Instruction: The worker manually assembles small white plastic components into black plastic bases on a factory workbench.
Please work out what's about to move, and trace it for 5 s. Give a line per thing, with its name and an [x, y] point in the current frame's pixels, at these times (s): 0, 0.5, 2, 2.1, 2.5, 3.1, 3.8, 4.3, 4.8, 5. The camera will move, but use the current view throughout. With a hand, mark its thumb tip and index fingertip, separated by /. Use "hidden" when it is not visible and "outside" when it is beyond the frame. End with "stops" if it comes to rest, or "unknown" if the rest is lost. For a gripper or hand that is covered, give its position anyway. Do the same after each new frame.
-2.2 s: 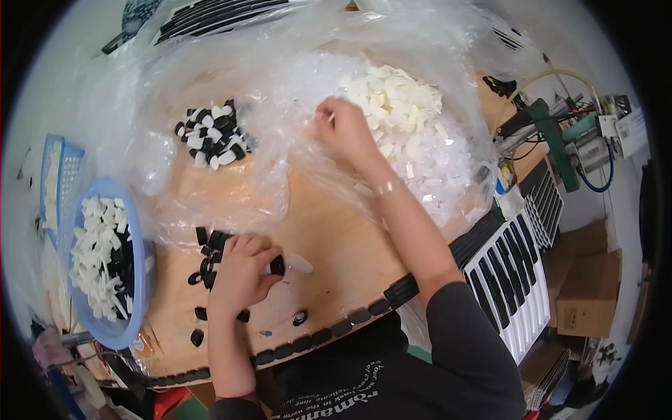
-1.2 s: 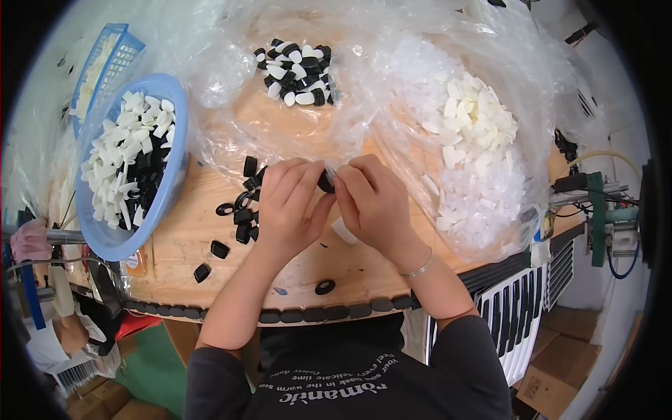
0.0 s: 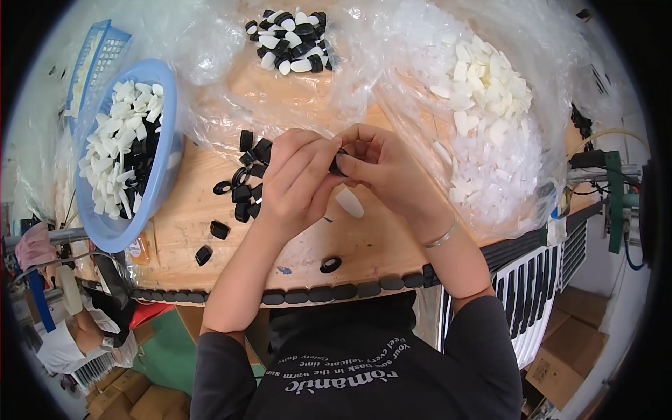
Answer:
black oval base with white tip: [338, 163] [342, 126] hidden hidden hidden hidden hidden hidden hidden hidden
black oval plastic base: hidden hidden [281, 159] [282, 161] [299, 159] [322, 161] [322, 163] [335, 151] [346, 143] [350, 145]
white plastic tip: [350, 203] [350, 203] [349, 197] [347, 195] [348, 152] [346, 159] [330, 169] [347, 152] [354, 142] [344, 148]
left hand: [342, 172]/[339, 139] [322, 149]/[314, 126] [273, 172]/[281, 150] [273, 173]/[283, 151] [296, 173]/[303, 148] [321, 177]/[325, 151] [319, 175]/[329, 148] [323, 160]/[323, 154] [327, 155]/[325, 150] [330, 163]/[329, 158]
right hand: [333, 159]/[328, 146] [348, 134]/[344, 116] [350, 200]/[356, 186] [346, 200]/[348, 185] [348, 162]/[347, 147] [345, 165]/[345, 151] [334, 176]/[329, 162] [345, 159]/[335, 142] [353, 152]/[365, 114] [358, 156]/[378, 113]

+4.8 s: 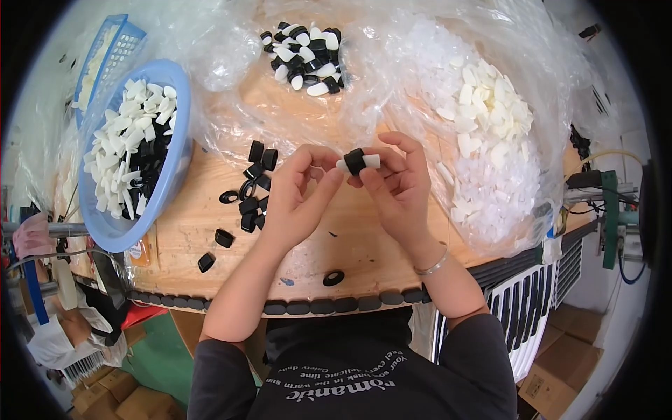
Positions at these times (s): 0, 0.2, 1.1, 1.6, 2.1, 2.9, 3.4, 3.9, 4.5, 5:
black oval plastic base: [355, 162] [358, 164] [348, 184] [317, 185] [326, 168] [317, 161] [349, 188] [344, 179] [350, 182] [343, 177]
white plastic tip: [363, 162] [353, 167] [347, 185] hidden hidden hidden [349, 190] [345, 181] [353, 180] [345, 176]
left hand: [335, 172]/[333, 167] [339, 180]/[338, 175] [334, 192]/[337, 163] [321, 180]/[318, 155] [325, 177]/[322, 155] [326, 172]/[316, 145] [339, 191]/[344, 164] [338, 187]/[342, 160] [345, 192]/[350, 166] [342, 187]/[340, 157]
right hand: [362, 171]/[375, 135] [367, 175]/[387, 134] [345, 198]/[366, 184] [336, 192]/[338, 187] [339, 182]/[343, 173] [367, 165]/[366, 147] [362, 192]/[365, 182] [357, 187]/[361, 179] [363, 181]/[367, 174] [352, 193]/[353, 182]

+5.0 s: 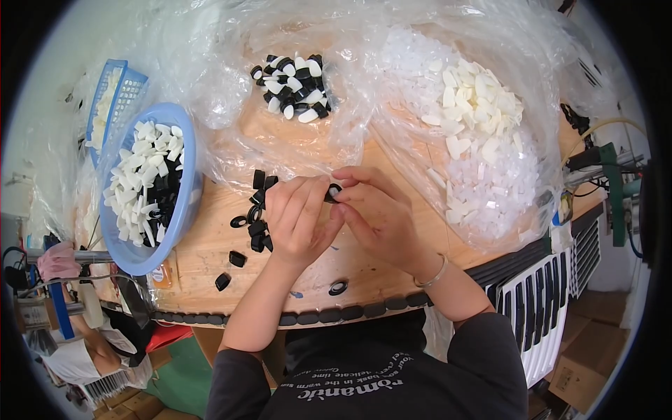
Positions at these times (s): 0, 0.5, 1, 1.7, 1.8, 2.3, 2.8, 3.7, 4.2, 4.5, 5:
black oval plastic base: [333, 193] [332, 192] [335, 194] [346, 187] [346, 189] [344, 195] [342, 198] [341, 202] [337, 201] [302, 184] [313, 181]
white plastic tip: [334, 192] [332, 192] [335, 193] [329, 194] [329, 195] [326, 196] hidden hidden [337, 201] [302, 184] [313, 181]
left hand: [335, 202]/[326, 177] [333, 201]/[324, 175] [332, 205]/[327, 177] [335, 202]/[333, 185] [333, 202]/[332, 187] [333, 202]/[332, 194] [330, 203]/[330, 195] [328, 207]/[329, 189] [339, 209]/[329, 183] [314, 197]/[295, 165] [316, 195]/[306, 166]
right hand: [343, 207]/[341, 197] [342, 206]/[341, 197] [340, 210]/[341, 195] [346, 202]/[346, 188] [346, 203]/[346, 190] [344, 206]/[347, 194] [341, 209]/[344, 198] [340, 214]/[348, 204] [337, 218]/[345, 208] [437, 127]/[439, 115] [422, 113]/[421, 106]

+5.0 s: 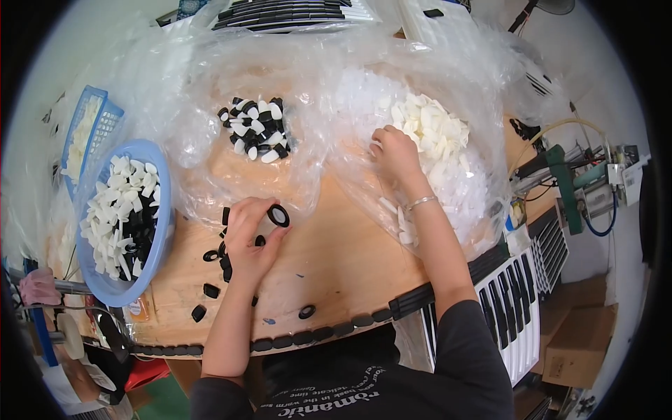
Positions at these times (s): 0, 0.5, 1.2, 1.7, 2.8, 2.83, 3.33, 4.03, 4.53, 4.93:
black oval plastic base: [278, 215] [280, 214] [292, 225] [289, 222] [293, 231] [294, 231] [297, 236] [281, 223] [299, 230] [302, 235]
white plastic tip: [278, 215] [281, 214] [292, 225] [290, 222] hidden hidden hidden [281, 223] [287, 219] [291, 216]
small translucent plastic insert: hidden hidden [396, 199] [305, 223] [295, 230] [295, 230] hidden hidden hidden hidden
small translucent plastic insert: hidden hidden hidden hidden hidden hidden hidden [380, 172] [302, 228] hidden
left hand: [282, 227]/[273, 202] [282, 227]/[276, 202] [290, 235]/[287, 212] [290, 230]/[283, 207] [298, 237]/[289, 216] [298, 238]/[289, 217] [301, 239]/[295, 222] [287, 232]/[276, 204] [300, 238]/[294, 215] [306, 245]/[302, 220]
right hand: [375, 147]/[374, 140] [382, 145]/[375, 139] [401, 202]/[404, 196] [316, 222]/[315, 218] [300, 234]/[292, 218] [299, 235]/[290, 219] [296, 236]/[293, 228] [380, 170]/[380, 167] [306, 226]/[309, 226] [300, 234]/[303, 225]

